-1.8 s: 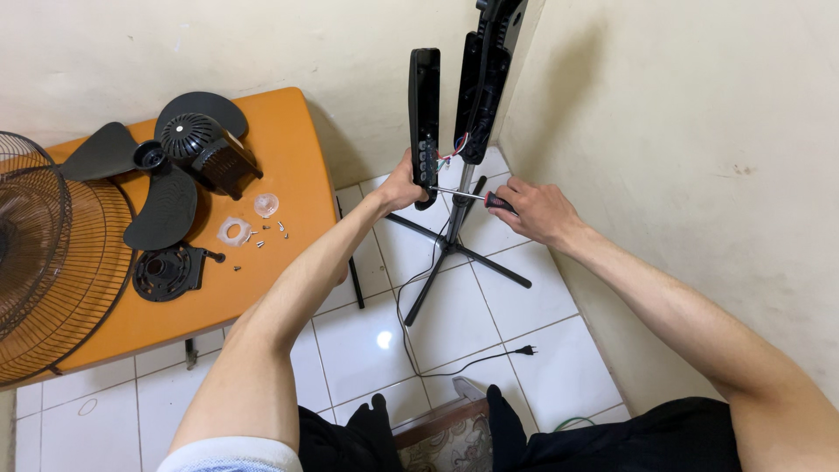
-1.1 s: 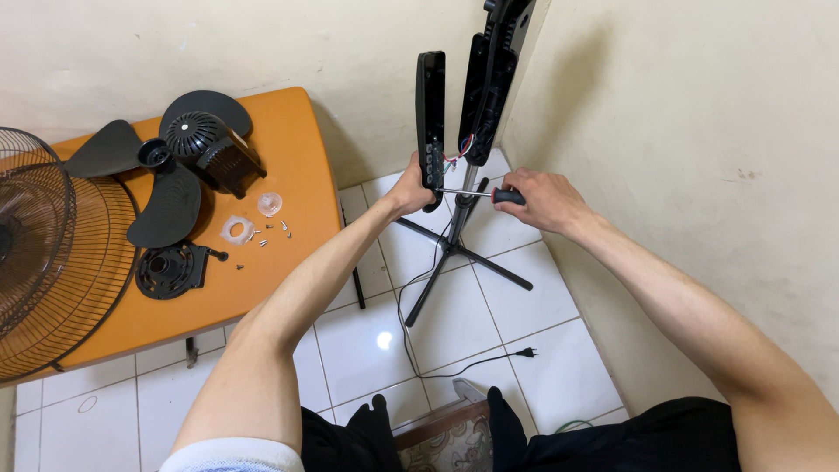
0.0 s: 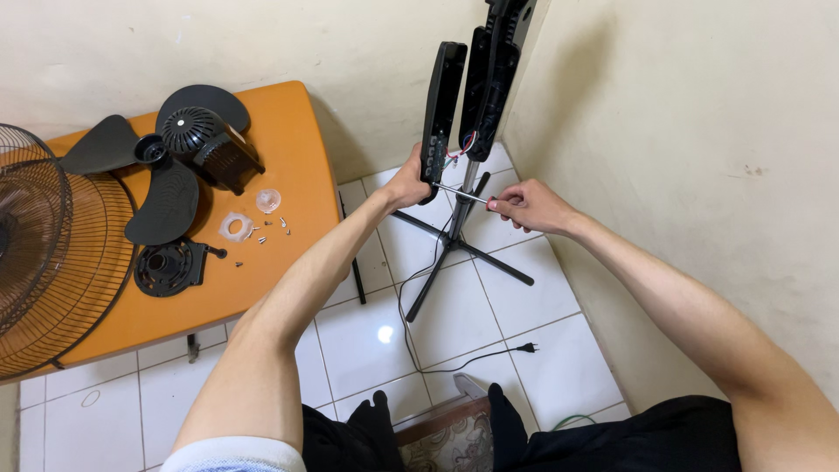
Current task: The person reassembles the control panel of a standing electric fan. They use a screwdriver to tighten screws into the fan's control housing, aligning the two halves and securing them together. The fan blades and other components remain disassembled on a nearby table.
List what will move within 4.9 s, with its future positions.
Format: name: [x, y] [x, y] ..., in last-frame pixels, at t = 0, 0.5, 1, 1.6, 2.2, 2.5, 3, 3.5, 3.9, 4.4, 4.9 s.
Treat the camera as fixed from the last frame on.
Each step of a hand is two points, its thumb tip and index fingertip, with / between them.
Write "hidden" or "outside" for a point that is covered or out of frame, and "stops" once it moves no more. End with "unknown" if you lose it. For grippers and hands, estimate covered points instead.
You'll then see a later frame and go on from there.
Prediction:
left hand: [429, 187]/[439, 147] [430, 192]/[434, 146] [428, 190]/[435, 146] [427, 188]/[435, 144] [436, 165]/[434, 149] stops
right hand: [490, 207]/[498, 215] [496, 206]/[500, 194] [497, 208]/[503, 194] [496, 208]/[497, 200] [500, 203]/[504, 191] [498, 208]/[500, 197] [492, 207]/[497, 199] [495, 210]/[504, 202] [488, 209]/[501, 212] [491, 211]/[496, 204] [486, 210]/[488, 217]

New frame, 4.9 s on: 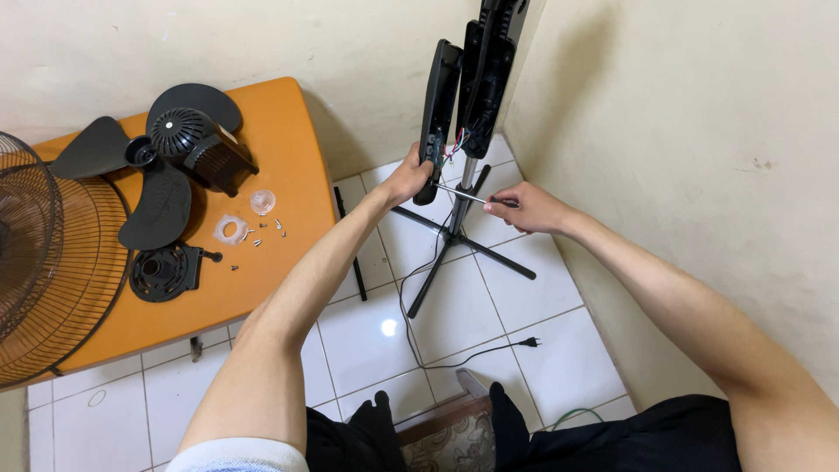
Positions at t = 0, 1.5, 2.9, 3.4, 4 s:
red and black screwdriver: [486, 202] [497, 210] stops
left hand: [430, 162]/[435, 147] [432, 167]/[435, 151] [436, 171]/[436, 148] stops
right hand: [484, 208]/[487, 215] [485, 205]/[492, 225] [485, 210]/[500, 228] stops

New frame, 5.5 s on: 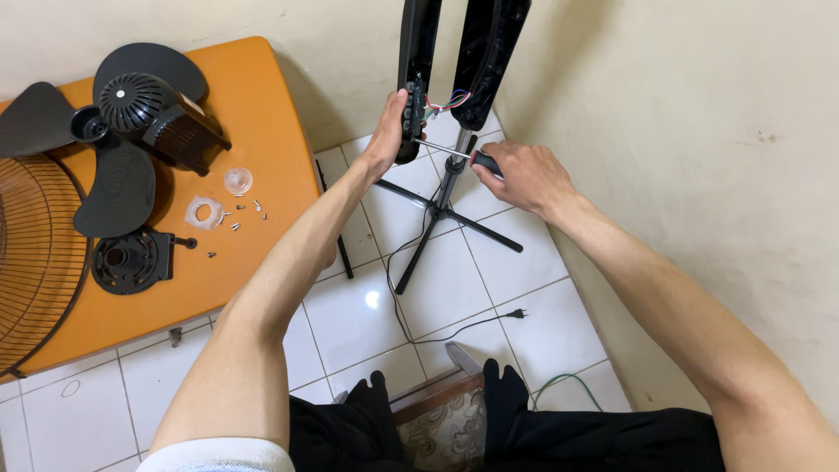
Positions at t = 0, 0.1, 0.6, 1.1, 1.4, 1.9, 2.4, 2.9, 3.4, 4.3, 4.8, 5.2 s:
black control panel cover with buttons: [417, 66] [414, 65] [415, 56] [415, 53] [404, 72] [401, 76] [395, 56] [401, 84] [400, 84] [410, 85] stops
left hand: [399, 90]/[417, 96] [398, 89]/[416, 95] [403, 79]/[417, 86] [399, 77]/[419, 96] [399, 77]/[412, 110] [395, 83]/[411, 116] [400, 66]/[396, 91] [397, 83]/[409, 114] [396, 85]/[409, 115] [394, 89]/[421, 118] [388, 106]/[422, 114] [393, 126]/[418, 118]
right hand: [477, 169]/[488, 157] [474, 176]/[492, 156] [478, 151]/[482, 144] [489, 159]/[490, 146] [492, 163]/[491, 147] [489, 169]/[490, 147] [475, 160]/[474, 170] [481, 163]/[487, 146] [481, 152]/[486, 140] [480, 161]/[494, 145] [488, 169]/[494, 150] [484, 169]/[489, 165]

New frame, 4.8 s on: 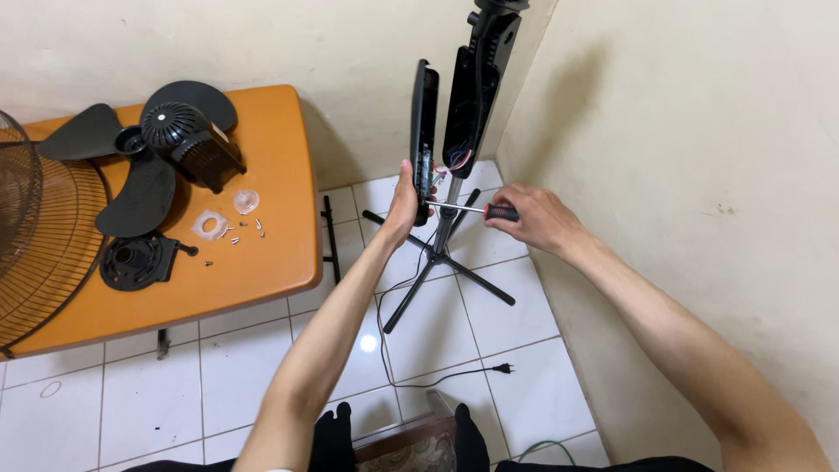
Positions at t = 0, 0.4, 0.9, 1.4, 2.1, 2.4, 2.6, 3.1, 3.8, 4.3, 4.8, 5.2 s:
red and black screwdriver: [485, 210] [485, 216] [483, 223] [488, 237] [516, 118] [517, 106] [516, 108] [515, 88] [527, 111] [518, 125] [526, 133] [523, 121]
black control panel cover with buttons: [423, 142] [426, 139] [437, 138] [446, 122] [446, 105] [463, 104] [471, 104] [470, 102] [474, 145] [464, 155] [473, 150] [462, 142]
black pedestal fan stand: [459, 173] [459, 173] [459, 173] [459, 173] [459, 173] [459, 173] [459, 173] [429, 183] [429, 219] [428, 186] [433, 183] [428, 179]
left hand: [404, 160]/[434, 169] [407, 177]/[430, 173] [417, 183]/[425, 167] [431, 187]/[422, 162] [464, 163]/[426, 123] [477, 156]/[435, 111] [482, 153]/[439, 108] [481, 153]/[443, 108] [483, 179]/[439, 143] [481, 118]/[479, 89] [476, 142]/[457, 102] [465, 130]/[448, 102]
right hand: [489, 224]/[496, 207] [486, 223]/[491, 220] [482, 227]/[487, 230] [481, 233]/[480, 242] [479, 111]/[509, 78] [479, 101]/[505, 72] [479, 104]/[501, 77] [480, 82]/[510, 61] [495, 130]/[489, 93] [482, 134]/[486, 111] [493, 131]/[505, 98] [487, 108]/[503, 101]

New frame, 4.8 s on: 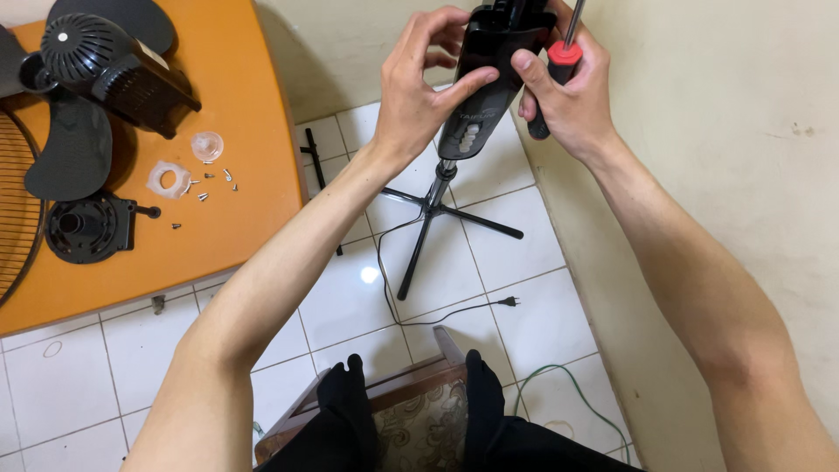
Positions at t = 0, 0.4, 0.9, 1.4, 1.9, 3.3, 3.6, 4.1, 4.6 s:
red and black screwdriver: [565, 54] [562, 35] [537, 13] [537, 10] [534, 6] [537, 17] [530, 8] [554, 73] [559, 70]
black control panel cover with buttons: [489, 85] [474, 74] [468, 77] [469, 80] [474, 78] [471, 77] [472, 76] [474, 70] [480, 71]
black pedestal fan stand: [447, 168] [440, 161] [388, 173] [355, 193] [358, 188] [363, 177] [372, 179] [375, 184] [387, 181]
left hand: [494, 73]/[466, 12] [477, 55]/[452, 14] [478, 49]/[447, 2] [478, 47]/[447, 4] [479, 46]/[456, 3] [481, 48]/outside [478, 46]/outside [476, 43]/outside [481, 73]/outside
right hand: [519, 54]/outside [510, 20]/[532, 5] outside outside/[535, 4] outside/[528, 4] [522, 8]/[541, 9] [511, 6]/[536, 22] [510, 64]/[524, 48] [515, 54]/[525, 33]

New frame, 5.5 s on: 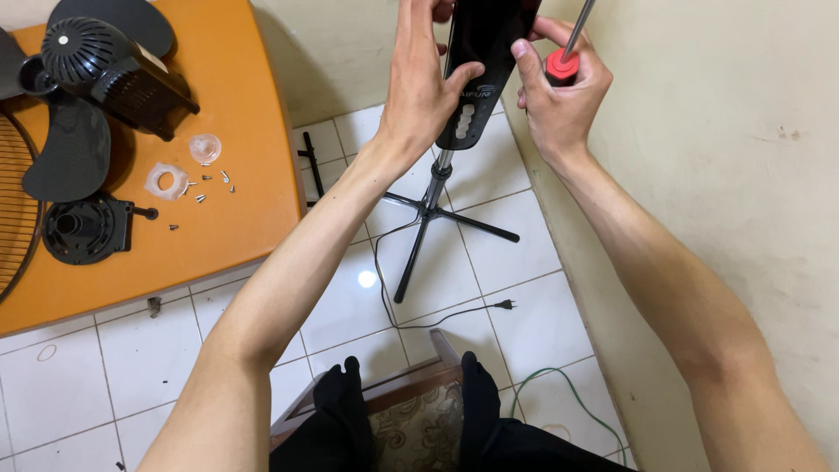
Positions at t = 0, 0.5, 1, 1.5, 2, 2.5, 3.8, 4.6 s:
red and black screwdriver: [564, 63] [567, 59] [569, 62] [564, 57] [552, 63] [541, 75] [512, 128] [529, 111]
left hand: [480, 67]/outside [488, 66]/outside [486, 69]/outside [486, 65]/outside [490, 79]/outside [482, 93]/outside [455, 140]/[450, 86] [454, 114]/[442, 44]
right hand: [520, 47]/[532, 26] [524, 43]/[534, 24] [525, 44]/[538, 26] [524, 41]/[538, 5] [507, 57]/outside [504, 66]/[516, 28] [482, 120]/[488, 108] [489, 114]/[504, 79]

